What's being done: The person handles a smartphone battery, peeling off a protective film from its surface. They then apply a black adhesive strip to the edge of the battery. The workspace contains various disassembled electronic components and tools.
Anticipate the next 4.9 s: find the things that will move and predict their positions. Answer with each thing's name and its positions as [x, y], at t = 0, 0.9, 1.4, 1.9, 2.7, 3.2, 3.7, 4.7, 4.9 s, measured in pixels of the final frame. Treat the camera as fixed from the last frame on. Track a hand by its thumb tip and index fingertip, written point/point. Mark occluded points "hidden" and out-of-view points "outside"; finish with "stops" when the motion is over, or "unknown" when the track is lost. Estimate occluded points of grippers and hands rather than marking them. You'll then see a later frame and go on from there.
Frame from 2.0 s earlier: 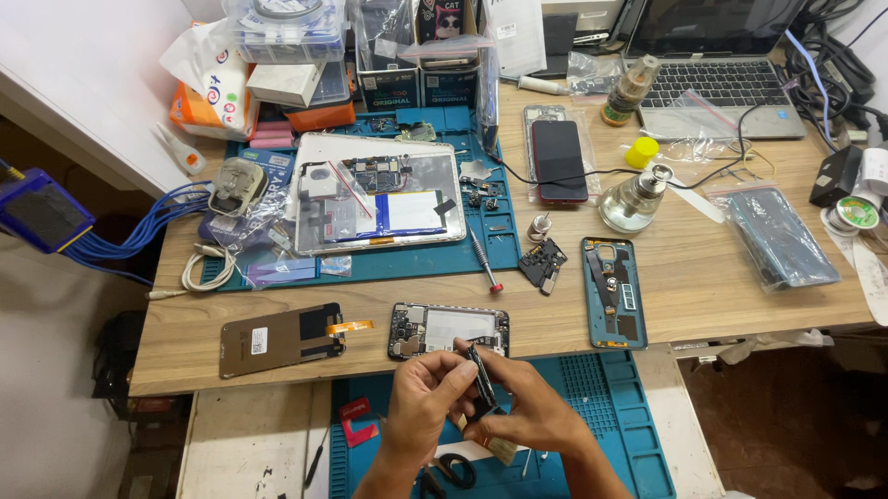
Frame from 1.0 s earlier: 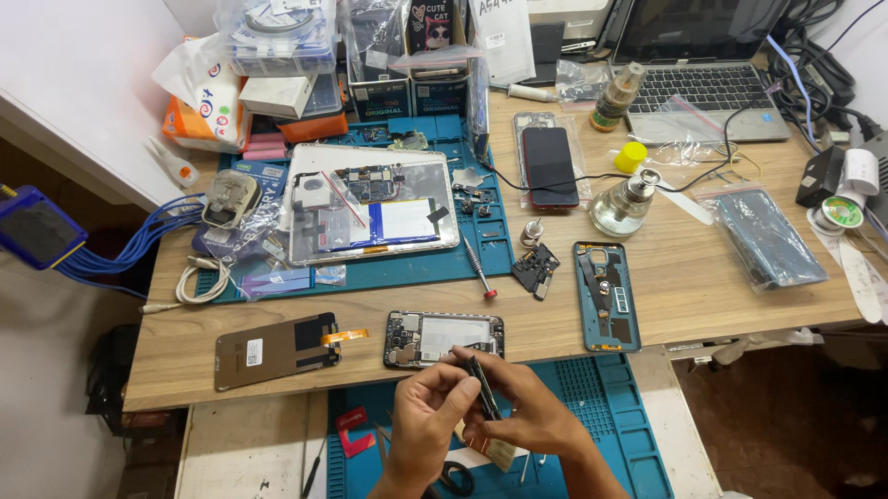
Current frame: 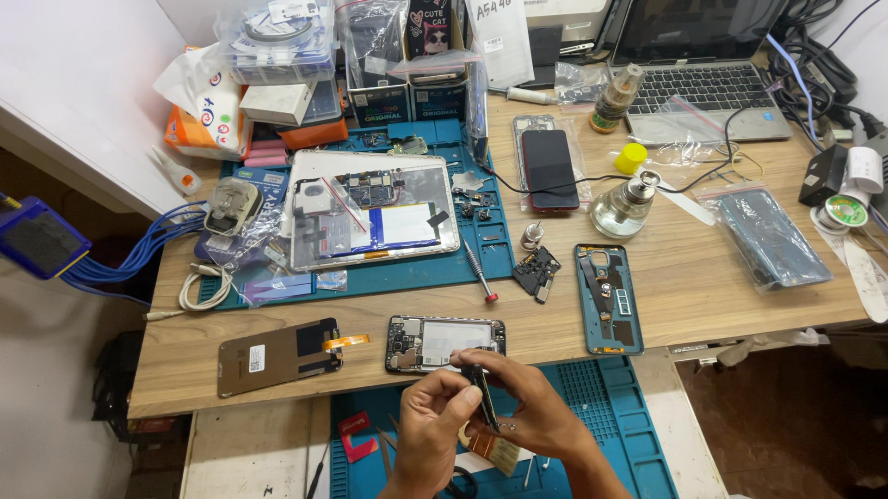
black smartphone battery: [483, 398] [479, 392] [480, 393] [480, 391] [483, 374] [482, 369] [482, 378] [473, 389] [474, 389]
left hand: [476, 390]/[474, 401] [470, 380]/[471, 391] [470, 382]/[472, 391] [470, 380]/[473, 389] [499, 398]/[480, 392] [478, 388]/[476, 386] [481, 394]/[480, 401] [471, 390]/[476, 405] [473, 390]/[475, 407]
right hand: [465, 420]/[462, 358] [463, 448]/[451, 361] [466, 452]/[448, 364] [468, 449]/[450, 362] [487, 394]/[479, 339] [491, 372]/[485, 331] [492, 407]/[481, 340] [480, 441]/[475, 386] [477, 442]/[478, 389]

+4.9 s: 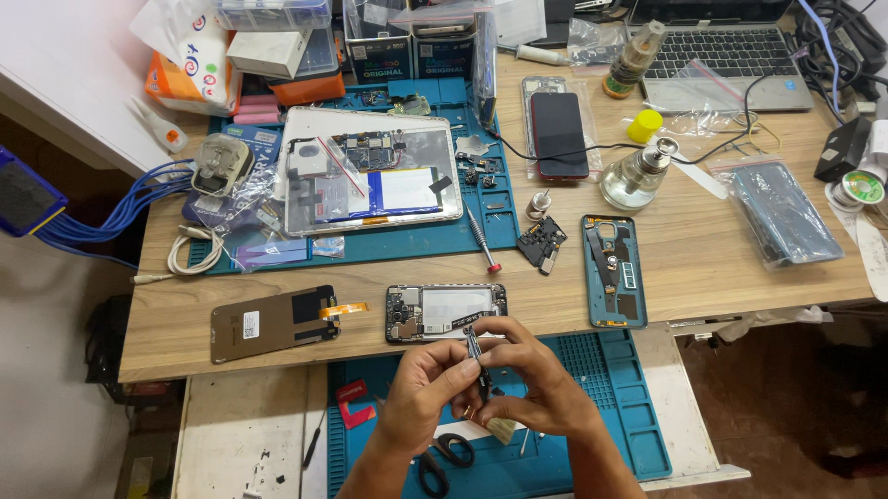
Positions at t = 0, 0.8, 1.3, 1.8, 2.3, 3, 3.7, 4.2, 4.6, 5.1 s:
black smartphone battery: [477, 362] [478, 364] [478, 369] [477, 372] [480, 370] [472, 360] [472, 356] [471, 357] [470, 354] [497, 371]
left hand: [476, 362]/[478, 379] [477, 366]/[477, 382] [475, 364]/[471, 382] [472, 361]/[467, 381] [476, 362]/[474, 378] [462, 355]/[477, 349] [466, 350]/[453, 318] [466, 351]/[448, 317] [465, 349]/[446, 318] [453, 344]/[450, 309]
right hand: [480, 414]/[483, 362] [476, 415]/[484, 365] [477, 418]/[495, 354] [482, 415]/[495, 350] [484, 413]/[497, 346] [472, 396]/[488, 335] [471, 401]/[487, 336] [471, 409]/[488, 339] [474, 402]/[486, 334] [526, 392]/[501, 333]

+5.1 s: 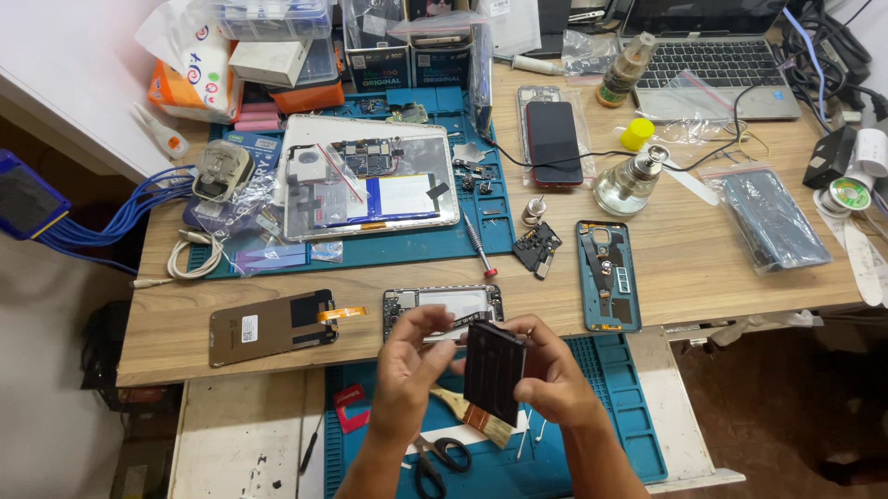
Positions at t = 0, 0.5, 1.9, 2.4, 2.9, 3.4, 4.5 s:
black smartphone battery: [493, 371] [476, 352] [463, 354] [455, 357] [459, 366] [470, 359] [453, 385]
left hand: [450, 345]/[447, 312] [456, 340]/[467, 338] [428, 326]/[436, 344] [429, 325]/[435, 353] [437, 331]/[437, 363] [456, 337]/[468, 337] [464, 354]/[461, 349]
right hand: [521, 391]/[497, 334] [503, 332]/[486, 338] [483, 339]/[482, 348] [475, 347]/[474, 359] [475, 351]/[491, 334] [487, 346]/[497, 332] [482, 369]/[478, 362]

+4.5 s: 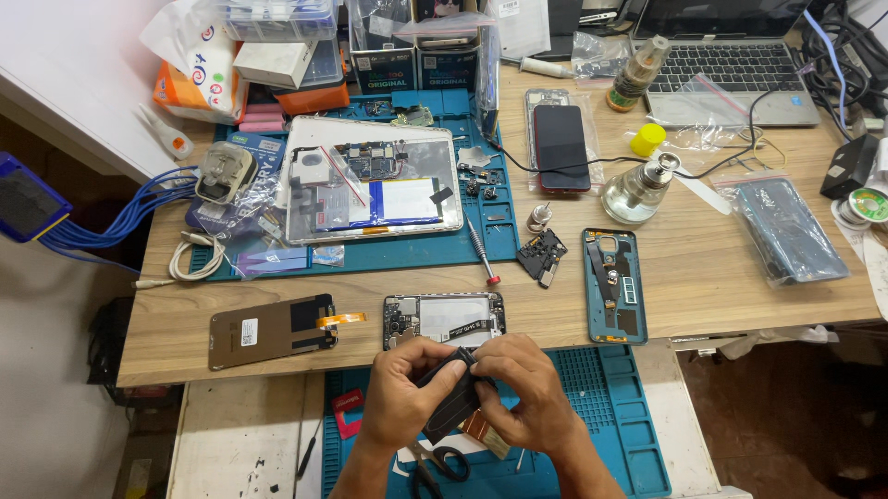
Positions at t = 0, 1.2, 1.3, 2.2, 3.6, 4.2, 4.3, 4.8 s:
black smartphone battery: [451, 396] [449, 390] [438, 376] [428, 361] [441, 364] [438, 351] [441, 352] [459, 367]
left hand: [463, 365]/[460, 359] [449, 358]/[449, 350] [431, 345]/[431, 339] [414, 331]/[412, 314] [428, 334]/[425, 315] [432, 331]/[432, 322] [437, 333]/[437, 323] [451, 329]/[447, 351]
right hand: [480, 382]/[476, 374] [500, 358]/[502, 336] [526, 299]/[524, 290] [517, 213]/[498, 218] [506, 218]/[501, 222] [484, 299]/[481, 296] [484, 331]/[479, 325] [487, 350]/[485, 341]

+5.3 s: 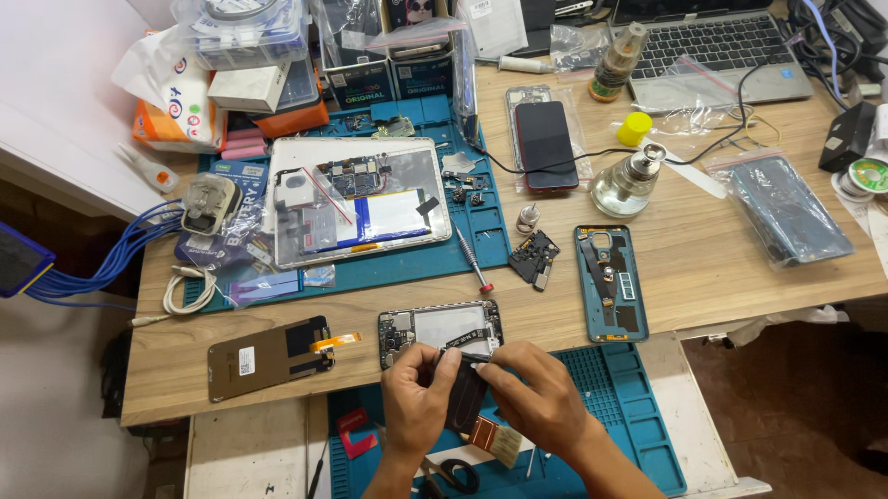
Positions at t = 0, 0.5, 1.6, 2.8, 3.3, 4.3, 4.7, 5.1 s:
black smartphone battery: [465, 392] [463, 396] [464, 397] [476, 386] [478, 388] [460, 425] [465, 430] [469, 445]
small thin metal blade: [473, 359] [470, 360] [473, 360] hidden hidden [514, 316] stops
left hand: [455, 351]/[446, 376] [457, 351]/[450, 377] [455, 349]/[453, 378] [463, 372]/[460, 395] [464, 376]/[459, 398] [464, 369]/[453, 395] [469, 377]/[458, 399] [479, 389]/[468, 410]
right hand: [492, 378]/[483, 369] [488, 378]/[484, 367] [485, 376]/[484, 369] [480, 389]/[482, 377] [483, 388]/[485, 383] [483, 403]/[479, 394] [484, 413]/[476, 397] [491, 442]/[490, 414]

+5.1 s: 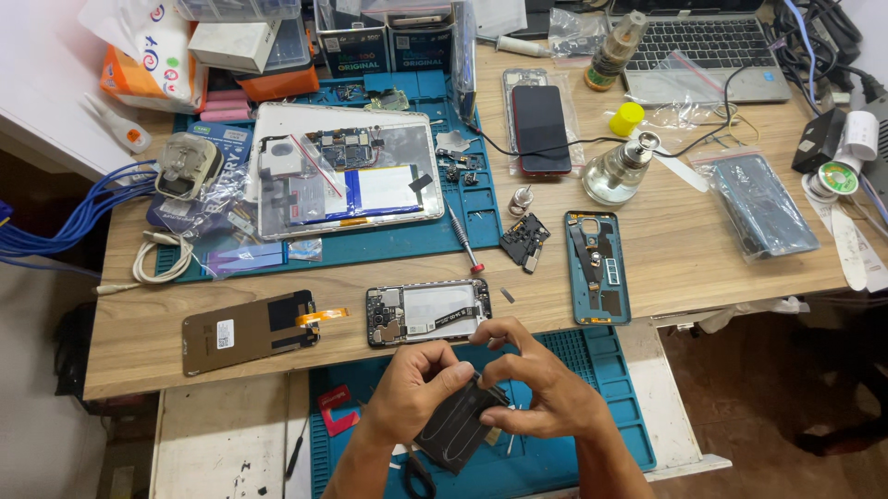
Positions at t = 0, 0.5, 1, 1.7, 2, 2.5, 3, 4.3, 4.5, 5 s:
black smartphone battery: [459, 420] [457, 425] [453, 433] [462, 439] [461, 405] [465, 388] [466, 386] [464, 338] [477, 332] [490, 344]
left hand: [470, 366]/[458, 386] [469, 367]/[457, 387] [471, 374]/[456, 392] [479, 385]/[466, 401] [457, 355]/[445, 380] [450, 350]/[439, 375] [452, 354]/[441, 377] [445, 351]/[440, 358] [463, 357]/[457, 345] [454, 349]/[458, 349]
right hand: [483, 416]/[482, 390] [483, 429]/[477, 389] [482, 443]/[479, 399] [492, 453]/[492, 411] [486, 405]/[504, 378] [487, 377]/[483, 364] [489, 373]/[482, 361] [459, 365]/[477, 318] [466, 368]/[481, 318] [489, 369]/[489, 345]

